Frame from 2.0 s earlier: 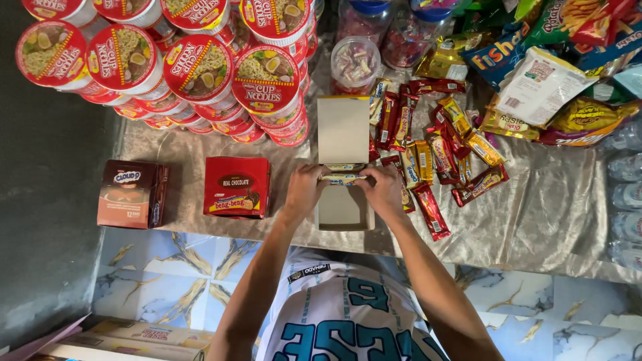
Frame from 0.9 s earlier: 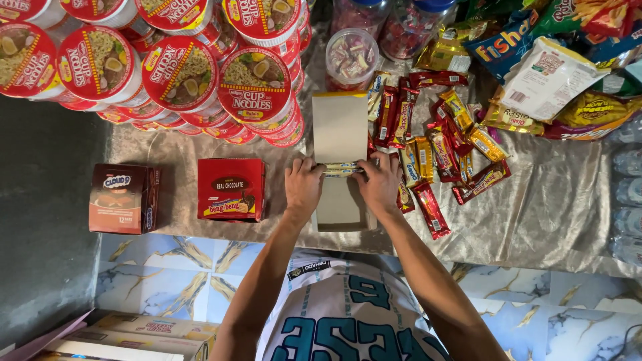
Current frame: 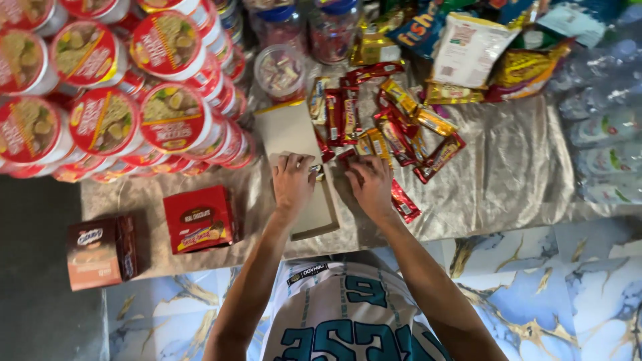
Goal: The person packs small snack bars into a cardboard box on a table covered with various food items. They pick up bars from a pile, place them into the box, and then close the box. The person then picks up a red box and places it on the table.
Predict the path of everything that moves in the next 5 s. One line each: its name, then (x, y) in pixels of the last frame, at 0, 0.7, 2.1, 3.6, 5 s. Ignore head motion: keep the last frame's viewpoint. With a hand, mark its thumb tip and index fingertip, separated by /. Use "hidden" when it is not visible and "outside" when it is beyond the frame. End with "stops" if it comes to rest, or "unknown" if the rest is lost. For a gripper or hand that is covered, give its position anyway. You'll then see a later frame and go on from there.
yellow and white snack bar: (379, 145) (379, 145) (389, 149) (304, 183) (305, 181)
left hand: (314, 174)/(313, 159) (357, 161)/(377, 145) (388, 160)/(383, 145) (291, 193)/(289, 182) (289, 190)/(285, 172)
right hand: (347, 174)/(352, 166) (386, 181)/(392, 174) (403, 162)/(398, 160) (317, 181)/(318, 178) (318, 178)/(314, 165)

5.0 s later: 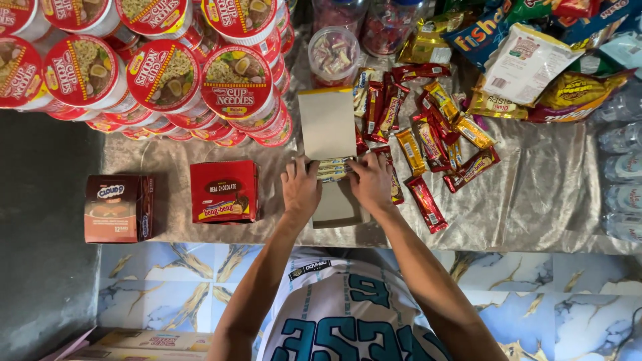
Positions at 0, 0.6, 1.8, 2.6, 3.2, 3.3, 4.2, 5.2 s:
yellow and white snack bar: (410, 151) (410, 151) (410, 151) (433, 171) (394, 168) (377, 165) (338, 181) (336, 181)
left hand: (318, 182)/(317, 163) (356, 178)/(357, 156) (403, 159)/(424, 149) (417, 173)/(407, 164) (399, 186)/(394, 177) (381, 175)/(376, 174) (323, 187)/(317, 177) (322, 185)/(316, 176)
right hand: (349, 176)/(348, 162) (387, 181)/(390, 172) (422, 183)/(431, 175) (452, 175)/(456, 174) (400, 169)/(405, 160) (392, 174)/(394, 166) (353, 185)/(357, 171) (352, 183)/(358, 175)

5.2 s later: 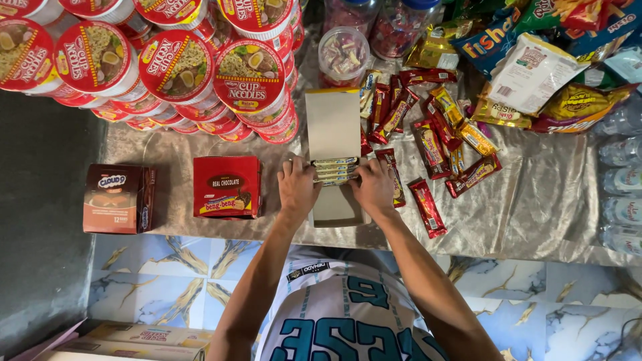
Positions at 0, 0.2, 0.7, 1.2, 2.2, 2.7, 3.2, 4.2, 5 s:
yellow and white snack bar: (456, 162) (456, 162) (456, 162) (456, 162) (456, 162) (456, 162) (456, 162) (489, 166) (406, 142)
left hand: (320, 184)/(314, 175) (320, 183)/(315, 171) (318, 182)/(321, 163) (319, 184)/(319, 157) (373, 192)/(376, 175) (410, 185)/(417, 169) (468, 161)/(478, 146) (484, 153)/(479, 156) (409, 150)/(396, 140)
right hand: (350, 183)/(356, 175) (350, 183)/(357, 172) (350, 183)/(348, 163) (352, 183)/(352, 161) (418, 199)/(431, 188) (445, 214)/(457, 207) (472, 192)/(482, 184) (497, 173)/(495, 166) (412, 171)/(415, 156)

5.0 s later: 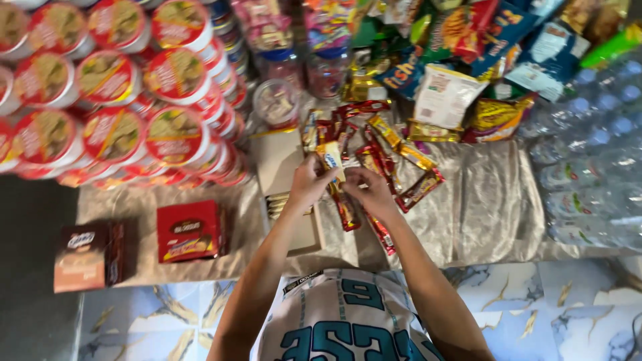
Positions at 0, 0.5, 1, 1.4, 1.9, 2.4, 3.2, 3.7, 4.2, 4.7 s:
yellow and white snack bar: (332, 161) (283, 196) (285, 212) (287, 214) (285, 217) (288, 215) stops
left hand: (337, 168)/(328, 161) (273, 199)/(268, 193) (275, 219)/(271, 210) (274, 220)/(272, 215) (275, 222)/(273, 203) (272, 218)/(276, 200) (296, 205)/(298, 184) (358, 186)/(363, 165) (390, 173)/(402, 161) (396, 172)/(406, 157)
right hand: (345, 186)/(346, 173) (302, 203)/(305, 190) (305, 212)/(306, 204) (305, 213)/(306, 207) (306, 213)/(300, 193) (309, 216)/(304, 198) (325, 200)/(328, 184) (391, 191)/(397, 179) (424, 186)/(427, 181) (420, 182)/(425, 168)

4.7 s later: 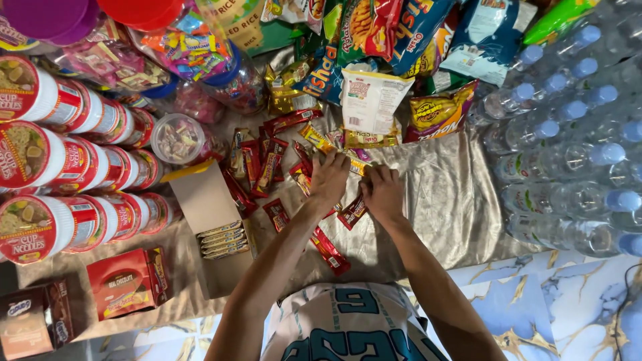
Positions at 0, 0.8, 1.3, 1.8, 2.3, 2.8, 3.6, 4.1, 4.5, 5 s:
yellow and white snack bar: (358, 166) (363, 175) (334, 198) (240, 224) (223, 256) (228, 256) (224, 251) (226, 250) (226, 257) (225, 267)
left hand: (337, 178)/(345, 159) (351, 176)/(351, 168) (329, 206)/(323, 196) (241, 232)/(231, 214) (220, 264)/(215, 250) (225, 260)/(223, 251) (221, 255)/(220, 237) (222, 256)/(220, 235) (236, 245)/(234, 224) (300, 208)/(301, 187)
right hand: (363, 185)/(367, 168) (378, 175)/(384, 164) (341, 185)/(350, 168) (257, 228)/(259, 216) (237, 255)/(237, 244) (244, 254)/(242, 248) (244, 249)/(238, 236) (243, 249)/(238, 238) (258, 246)/(256, 233) (328, 224)/(333, 212)

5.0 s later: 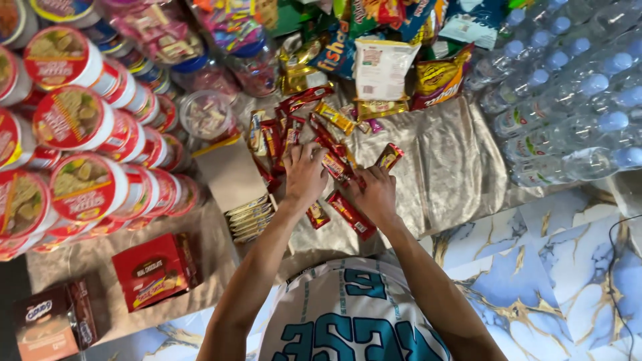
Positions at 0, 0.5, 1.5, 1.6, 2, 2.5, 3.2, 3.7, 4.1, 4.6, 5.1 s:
yellow and white snack bar: (352, 161) (352, 161) (364, 154) (357, 155) (318, 173) (277, 197) (254, 229) (262, 232) (262, 229) (262, 232) (266, 227)
left hand: (325, 171)/(326, 150) (334, 160)/(356, 143) (356, 163)/(360, 154) (354, 164)/(356, 151) (315, 179)/(303, 166) (272, 205)/(262, 195) (251, 238)/(244, 230) (258, 240)/(252, 232) (258, 238)/(250, 225) (259, 239)/(248, 216) (263, 232)/(252, 206)
right hand: (352, 183)/(356, 172) (357, 186)/(368, 170) (365, 160)/(370, 146) (362, 160)/(370, 145) (335, 178)/(339, 166) (296, 196)/(300, 187) (270, 227)/(267, 217) (277, 232)/(274, 225) (275, 229)/(275, 222) stops

